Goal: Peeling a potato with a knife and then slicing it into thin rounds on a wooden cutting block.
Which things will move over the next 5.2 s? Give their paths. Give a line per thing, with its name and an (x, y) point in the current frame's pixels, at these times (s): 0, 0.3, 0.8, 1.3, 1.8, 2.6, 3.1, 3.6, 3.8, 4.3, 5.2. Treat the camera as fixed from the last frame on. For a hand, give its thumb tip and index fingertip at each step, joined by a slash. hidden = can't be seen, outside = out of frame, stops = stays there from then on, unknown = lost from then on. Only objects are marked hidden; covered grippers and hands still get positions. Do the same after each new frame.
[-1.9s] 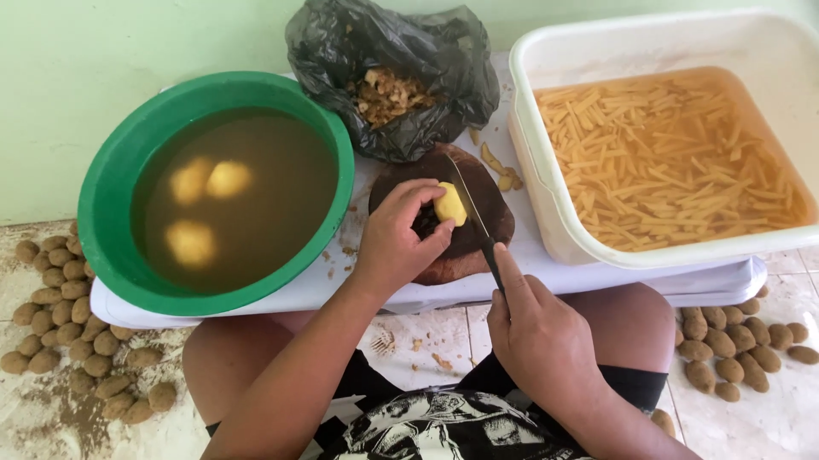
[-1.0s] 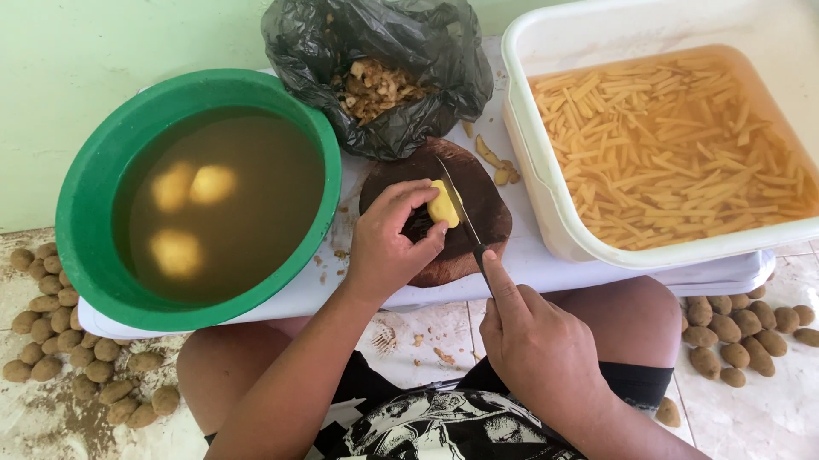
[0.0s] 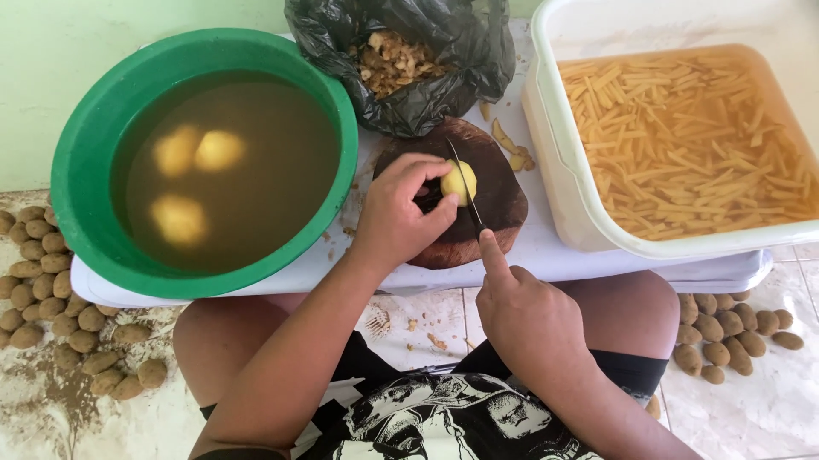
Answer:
round potato slice: hidden hidden (470, 180) (477, 174) (496, 174) stops
left hand: (451, 202)/(449, 169) (471, 203)/(465, 149) (475, 203)/(459, 155) (449, 208)/(448, 163) (444, 194)/(453, 198) (440, 216)/(443, 185) (445, 213)/(447, 186) (444, 211)/(447, 185) (445, 211)/(446, 184) stops
right hand: (493, 284)/(493, 233) (493, 285)/(497, 232) (493, 287)/(495, 234) (504, 278)/(510, 229) (503, 281)/(511, 229) (496, 281)/(498, 232) (491, 288)/(491, 234) (491, 290)/(494, 238) (502, 299)/(503, 248) (497, 285)/(499, 236) (493, 292)/(498, 238)

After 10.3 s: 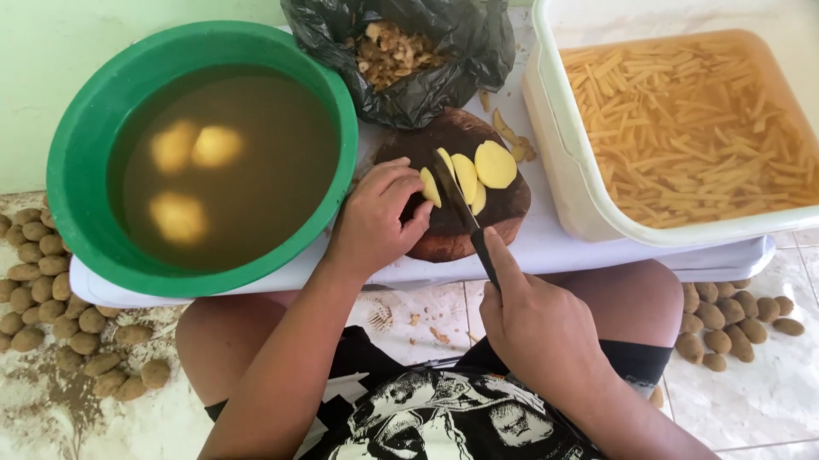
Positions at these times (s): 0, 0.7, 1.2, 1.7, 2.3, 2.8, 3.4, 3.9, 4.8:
black-handled kitchen knife: (468, 221) (491, 231) (503, 231) (569, 204) (507, 226) (489, 225) (486, 225) (458, 229) (445, 234)
peeled yellow potato: (429, 187) hidden hidden hidden (429, 204) (434, 197) (424, 202) stops
left hand: (424, 205)/(423, 184) (446, 193)/(457, 180) (440, 198)/(449, 192) (452, 180)/(469, 177) (423, 208)/(433, 190) (426, 213)/(432, 191) (415, 203)/(427, 185) (417, 220)/(411, 193) (413, 217)/(416, 193)
right hand: (495, 291)/(501, 230) (523, 322)/(507, 249) (542, 303)/(520, 250) (596, 273)/(597, 226) (543, 297)/(539, 247) (520, 297)/(516, 244) (517, 296)/(513, 243) (491, 294)/(485, 244) (478, 300)/(470, 251)

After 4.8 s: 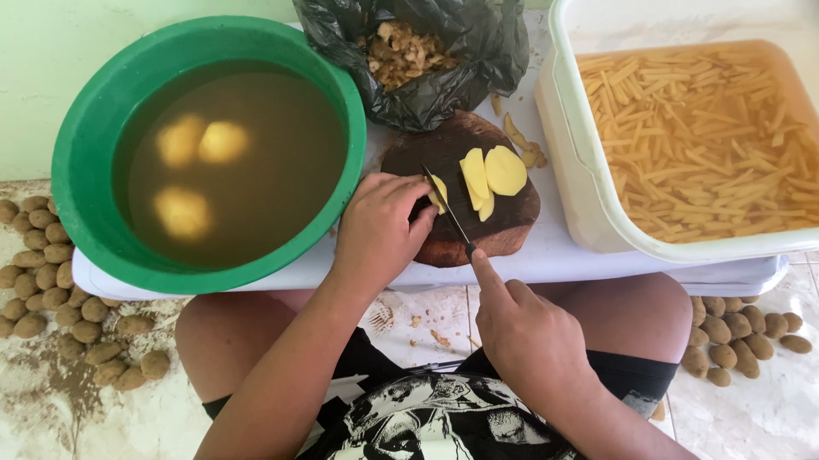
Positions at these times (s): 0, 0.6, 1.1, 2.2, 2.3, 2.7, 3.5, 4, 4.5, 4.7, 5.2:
black-handled kitchen knife: (459, 230) (468, 225) (460, 229) (493, 230) (493, 228) (488, 228) (450, 245) (484, 229) (472, 233) (472, 229) (464, 230)
peeled yellow potato: (436, 194) (432, 192) (431, 192) (441, 200) (435, 209) (441, 222) (418, 250) (434, 215) (438, 200) stops
left hand: (427, 212)/(432, 187) (425, 210)/(424, 194) (425, 210)/(425, 196) (420, 208)/(432, 184) (416, 211)/(426, 190) (424, 224)/(437, 209) (403, 247)/(419, 228) (430, 207)/(441, 192) (431, 208)/(433, 193) stops
right hand: (489, 300)/(485, 249) (498, 290)/(498, 242) (494, 291)/(487, 246) (528, 317)/(514, 256) (534, 298)/(517, 250) (537, 314)/(507, 258) (484, 306)/(478, 260) (512, 295)/(511, 246) (501, 300)/(498, 252) (499, 298)/(499, 251) (496, 297)/(492, 253)

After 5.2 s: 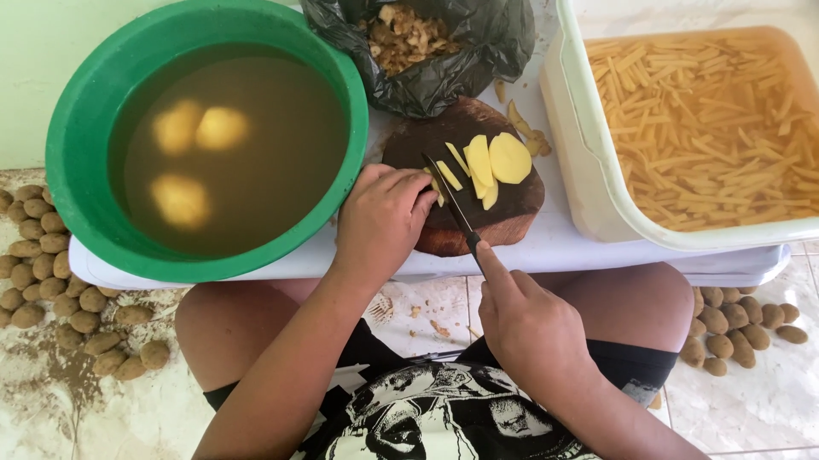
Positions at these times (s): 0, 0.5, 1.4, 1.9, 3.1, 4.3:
black-handled kitchen knife: (462, 220) (465, 218) (455, 222) (479, 216) (479, 230) (470, 224)
peeled yellow potato: (434, 187) (429, 186) (430, 183) (434, 191) (441, 213) (440, 193)
left hand: (428, 194)/(430, 179) (422, 198)/(421, 181) (425, 197)/(422, 185) (429, 200)/(432, 178) (429, 212)/(438, 208) (424, 199)/(433, 185)
right hand: (494, 287)/(490, 243) (495, 283)/(497, 237) (485, 298)/(479, 243) (524, 284)/(511, 246) (525, 291)/(501, 249) (501, 288)/(502, 245)

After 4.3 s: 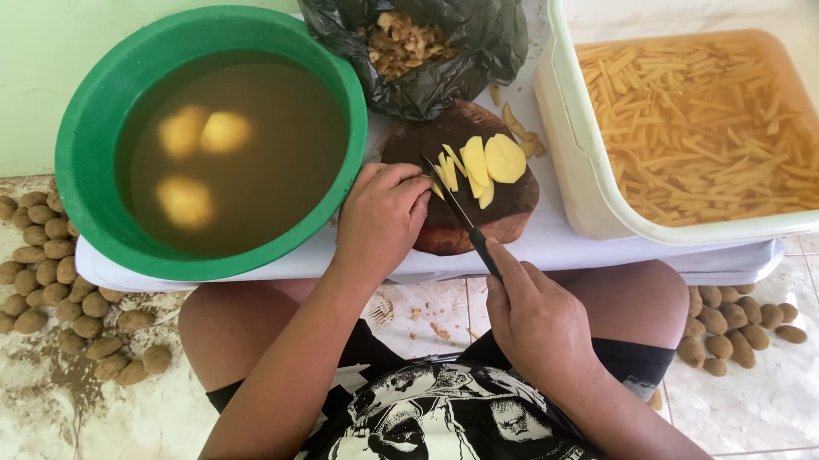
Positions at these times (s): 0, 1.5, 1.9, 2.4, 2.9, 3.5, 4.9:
black-handled kitchen knife: (466, 221) (460, 219) (462, 220) (456, 220) (454, 220) (477, 224) (483, 234)
left hand: (421, 197)/(430, 183) (426, 204)/(428, 178) (434, 206)/(422, 187) (424, 210)/(422, 189) (428, 215)/(421, 187) (423, 193)/(440, 164) (423, 208)/(429, 194)
right hand: (497, 283)/(497, 240) (487, 281)/(493, 239) (490, 279)/(485, 235) (486, 281)/(487, 238) (486, 283)/(481, 241) (527, 285)/(498, 246) (520, 296)/(519, 255)

